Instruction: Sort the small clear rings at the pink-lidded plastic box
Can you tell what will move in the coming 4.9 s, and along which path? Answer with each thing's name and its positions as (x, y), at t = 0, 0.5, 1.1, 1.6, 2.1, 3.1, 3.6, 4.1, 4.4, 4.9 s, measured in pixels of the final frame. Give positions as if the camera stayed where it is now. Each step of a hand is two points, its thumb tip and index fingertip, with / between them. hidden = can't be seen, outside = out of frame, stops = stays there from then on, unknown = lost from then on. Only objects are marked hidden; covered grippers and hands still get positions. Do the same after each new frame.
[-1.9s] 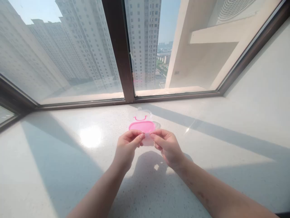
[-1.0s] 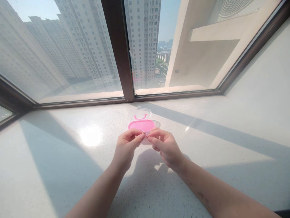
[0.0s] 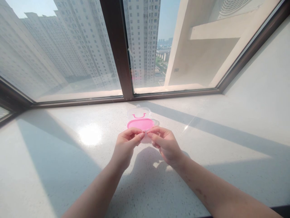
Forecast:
small clear ring: (145, 133) (146, 133) (145, 132) (146, 133) (147, 135) (146, 140) (147, 141) (148, 141) (150, 136) (140, 113)
left hand: (144, 134)/(144, 136) (144, 134)/(143, 135) (144, 134)/(144, 135) (146, 136)/(145, 138) (148, 138)/(148, 137) (148, 141)/(143, 145) (149, 142)/(146, 145) (150, 143)/(147, 145) (133, 129)/(136, 134) (104, 118)/(107, 121)
right hand: (149, 134)/(149, 135) (149, 134)/(149, 136) (148, 136)/(147, 136) (149, 135)/(148, 139) (148, 135)/(148, 139) (150, 145)/(143, 133) (150, 144)/(145, 138) (150, 145)/(145, 140) (152, 141)/(150, 136) (142, 117)/(139, 117)

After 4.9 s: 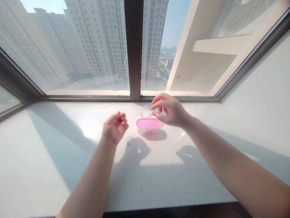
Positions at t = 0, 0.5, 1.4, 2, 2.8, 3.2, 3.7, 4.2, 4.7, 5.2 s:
small clear ring: (151, 111) (140, 121) (141, 121) (143, 122) stops
small dark-tinted ring: (129, 144) (129, 144) (129, 144) (129, 144) (129, 144) (129, 144) (136, 137) (144, 129) (154, 130) (154, 131)
small pale pink ring: (135, 136) (135, 136) (135, 136) (135, 136) (138, 139) (139, 141) (142, 137) (155, 130) (158, 128) (156, 131)
left hand: (121, 112)/(123, 116) (122, 113)/(124, 116) (125, 114)/(126, 116) (127, 141)/(126, 141) (126, 143)/(128, 144) (127, 137)/(128, 137) (137, 158)/(140, 161) (144, 129)/(142, 130) (154, 131)/(152, 129) (155, 132)/(153, 133)
right hand: (155, 114)/(152, 114) (144, 122)/(142, 124) (145, 121)/(142, 122) (138, 140)/(137, 141) (138, 139)/(138, 140) (141, 142)/(140, 142) (146, 137)/(145, 139) (156, 131)/(156, 133) (159, 128)/(158, 132) (155, 133)/(155, 136)

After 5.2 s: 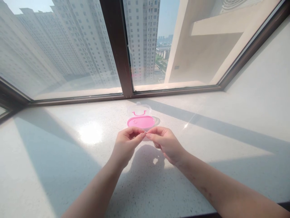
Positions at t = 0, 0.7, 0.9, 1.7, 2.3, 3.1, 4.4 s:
left hand: (146, 133)/(145, 134) (148, 138)/(147, 139) (146, 134)/(144, 135) (146, 133)/(148, 136) (144, 135)/(144, 140) (148, 137)/(148, 141) (143, 139)/(142, 143)
right hand: (147, 135)/(148, 138) (151, 140)/(150, 144) (150, 137)/(149, 141) (149, 133)/(148, 136) (148, 135)/(146, 139) (149, 134)/(150, 137) (147, 135)/(148, 138)

